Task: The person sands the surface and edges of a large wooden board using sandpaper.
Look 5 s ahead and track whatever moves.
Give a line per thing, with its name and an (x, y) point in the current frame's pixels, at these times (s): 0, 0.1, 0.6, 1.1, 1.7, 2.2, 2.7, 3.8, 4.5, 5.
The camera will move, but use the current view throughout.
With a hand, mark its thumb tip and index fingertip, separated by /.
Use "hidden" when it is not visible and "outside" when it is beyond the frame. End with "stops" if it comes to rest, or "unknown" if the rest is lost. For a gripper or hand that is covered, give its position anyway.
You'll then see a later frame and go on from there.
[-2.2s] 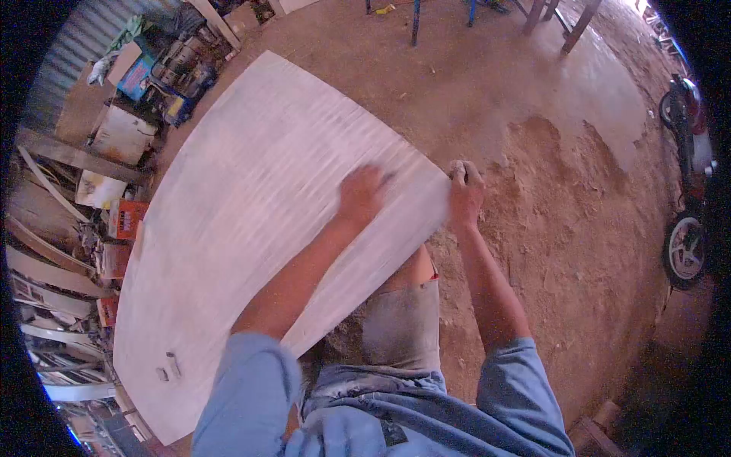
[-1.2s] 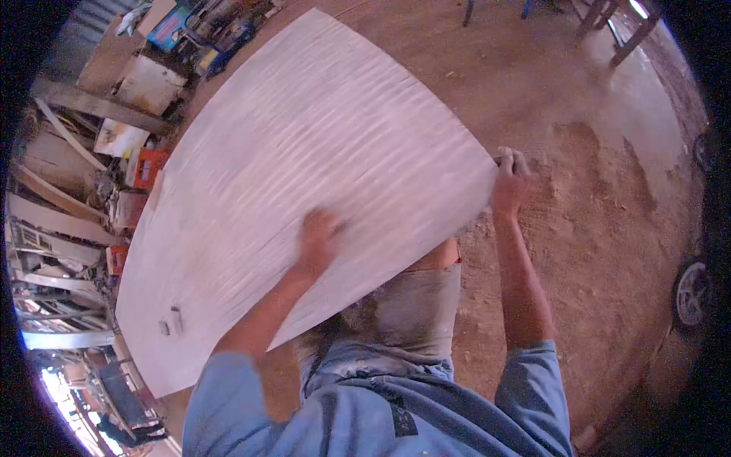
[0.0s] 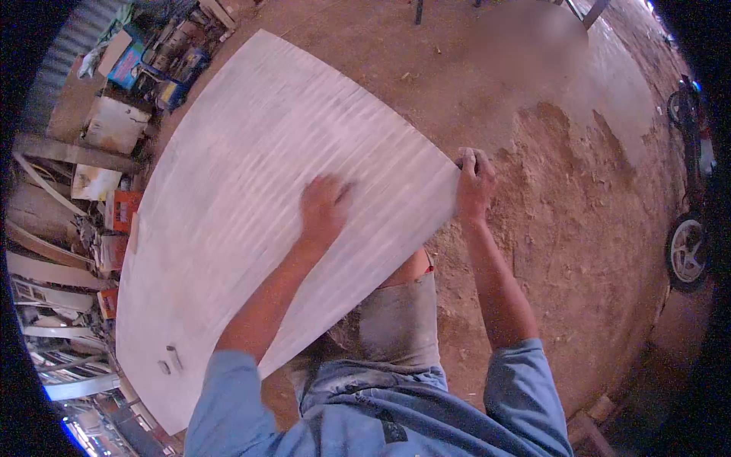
folded gray sandpaper sheet: (342, 190) (390, 142) (308, 211) (317, 203) (283, 228) (387, 111) (378, 119) (317, 167) (277, 197) (313, 149)
left hand: (356, 190)/(350, 177) (390, 153)/(388, 139) (320, 209)/(315, 198) (335, 195)/(330, 188) (298, 222)/(297, 214) (388, 121)/(379, 119) (376, 133)/(376, 123) (332, 160)/(325, 153) (291, 190)/(286, 185) (327, 145)/(320, 140)

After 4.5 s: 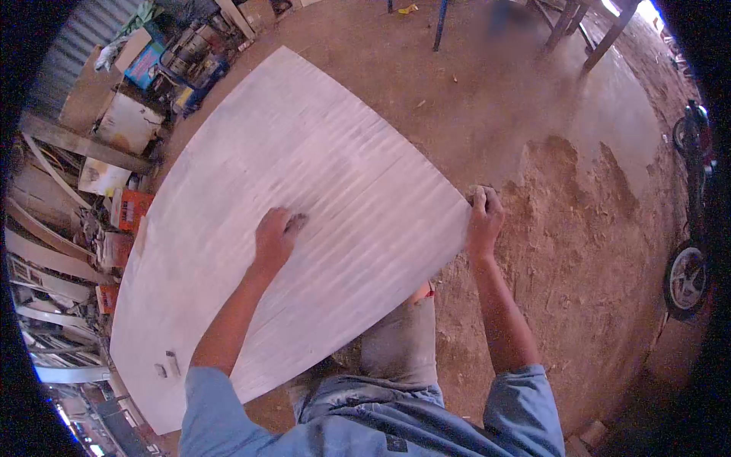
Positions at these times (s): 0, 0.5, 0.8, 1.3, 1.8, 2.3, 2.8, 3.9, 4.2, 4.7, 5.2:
folded gray sandpaper sheet: (294, 223) (332, 179) (382, 136) (241, 276) (292, 214) (302, 214) (321, 197) (189, 352) (231, 324) (289, 294) (274, 213)
left hand: (308, 217)/(302, 212) (345, 175)/(339, 170) (379, 144)/(377, 137) (256, 267)/(254, 261) (298, 218)/(294, 211) (299, 221)/(294, 214) (325, 201)/(317, 197) (193, 350)/(189, 343) (223, 327)/(219, 324) (275, 316)/(267, 301) (274, 220)/(270, 207)
right hand: (480, 192)/(474, 195) (480, 191)/(474, 194) (481, 190)/(476, 193) (480, 192)/(474, 195) (477, 190)/(470, 196) (477, 192)/(472, 199) (477, 193)/(472, 198) (475, 193)/(472, 194) (379, 266)/(379, 246) (294, 301)/(292, 298) (423, 200)/(422, 179)

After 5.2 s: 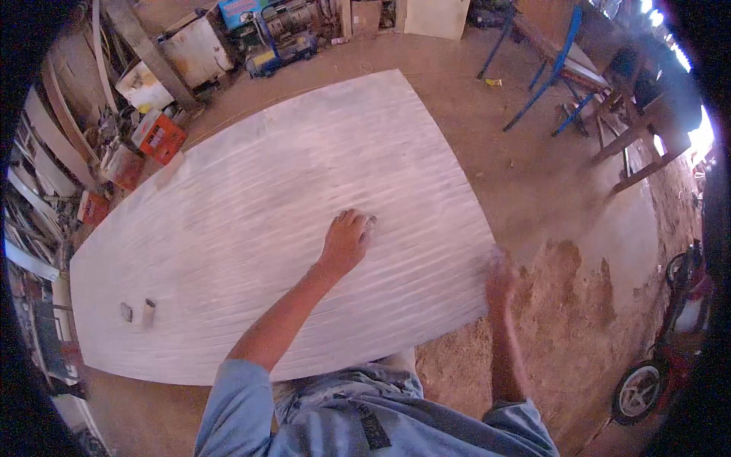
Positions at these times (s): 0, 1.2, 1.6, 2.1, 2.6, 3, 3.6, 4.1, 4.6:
folded gray sandpaper sheet: (365, 225) (450, 195) (476, 188) (471, 188) (277, 259) (352, 219) (465, 178) (475, 178) (469, 175)
left hand: (363, 231)/(363, 218) (450, 202)/(450, 194) (463, 197)/(471, 186) (466, 198)/(467, 189) (282, 265)/(285, 254) (356, 228)/(357, 220) (460, 188)/(462, 179) (472, 185)/(471, 179) (461, 190)/(464, 182)
right hand: (488, 265)/(493, 249) (504, 246)/(502, 247) stops

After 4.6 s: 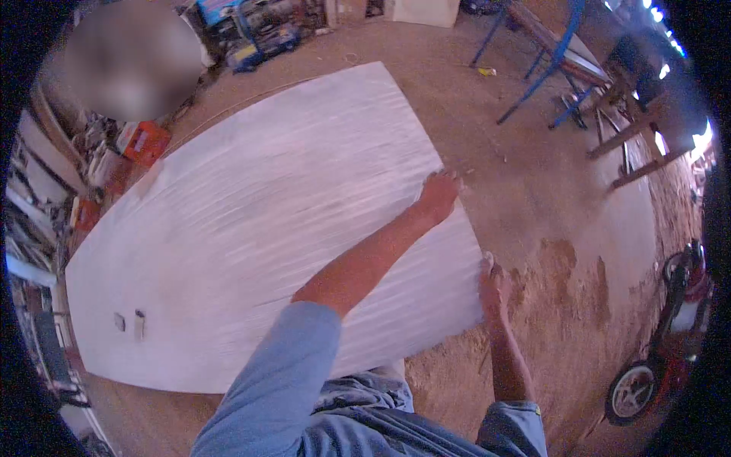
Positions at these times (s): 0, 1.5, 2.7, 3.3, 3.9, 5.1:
folded gray sandpaper sheet: (455, 181) (412, 189) (391, 186) (428, 168) (442, 166) (435, 158)
left hand: (445, 198)/(449, 188) (418, 193)/(423, 185) (384, 196)/(385, 190) (418, 185)/(423, 175) (441, 176)/(445, 167) (429, 167)/(432, 161)

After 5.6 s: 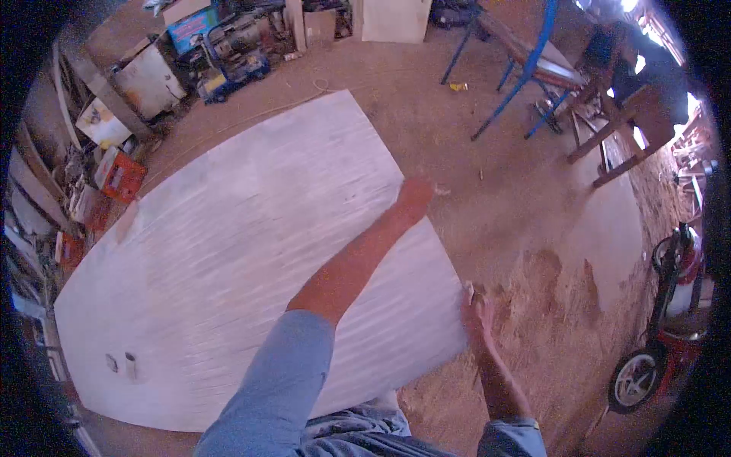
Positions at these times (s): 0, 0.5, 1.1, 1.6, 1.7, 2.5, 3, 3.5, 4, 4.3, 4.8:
folded gray sandpaper sheet: (432, 189) (315, 226) (370, 198) (243, 250) (241, 251) (365, 188) (336, 200) (279, 230) (350, 183) (234, 251) (392, 170)
left hand: (424, 195)/(426, 189) (318, 228)/(321, 219) (372, 203)/(377, 196) (253, 251)/(256, 242) (246, 252)/(249, 244) (364, 195)/(370, 188) (348, 201)/(350, 195) (284, 233)/(286, 225) (343, 191)/(347, 185) (245, 248)/(246, 241) (385, 180)/(384, 175)

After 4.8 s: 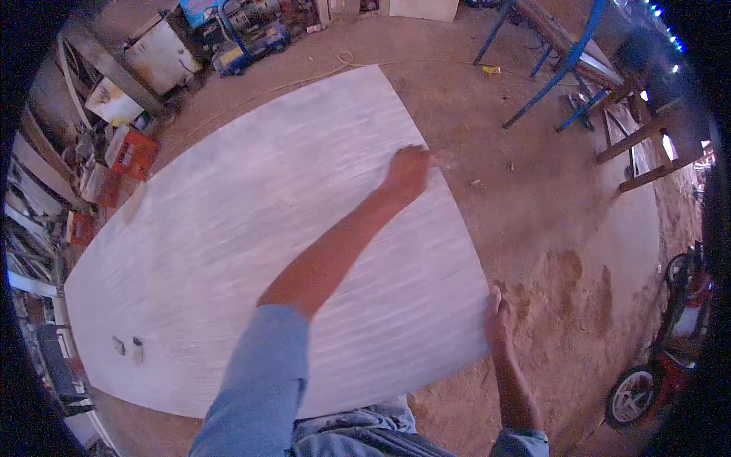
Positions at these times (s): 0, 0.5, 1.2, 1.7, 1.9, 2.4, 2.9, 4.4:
folded gray sandpaper sheet: (425, 159) (428, 159) (208, 396) (207, 403) (220, 387) (220, 410) (214, 414) (394, 339)
left hand: (417, 169)/(416, 163) (429, 170)/(434, 159) (208, 395)/(204, 386) (204, 403)/(201, 394) (217, 394)/(215, 380) (217, 413)/(214, 400) (206, 413)/(204, 400) (400, 346)/(383, 321)
right hand: (497, 289)/(490, 303) (492, 297)/(493, 295) (449, 298)/(456, 290) (357, 339)/(362, 320) (240, 398)/(237, 381) (227, 420)/(227, 410) (218, 418)/(221, 408) (358, 441)/(347, 429)

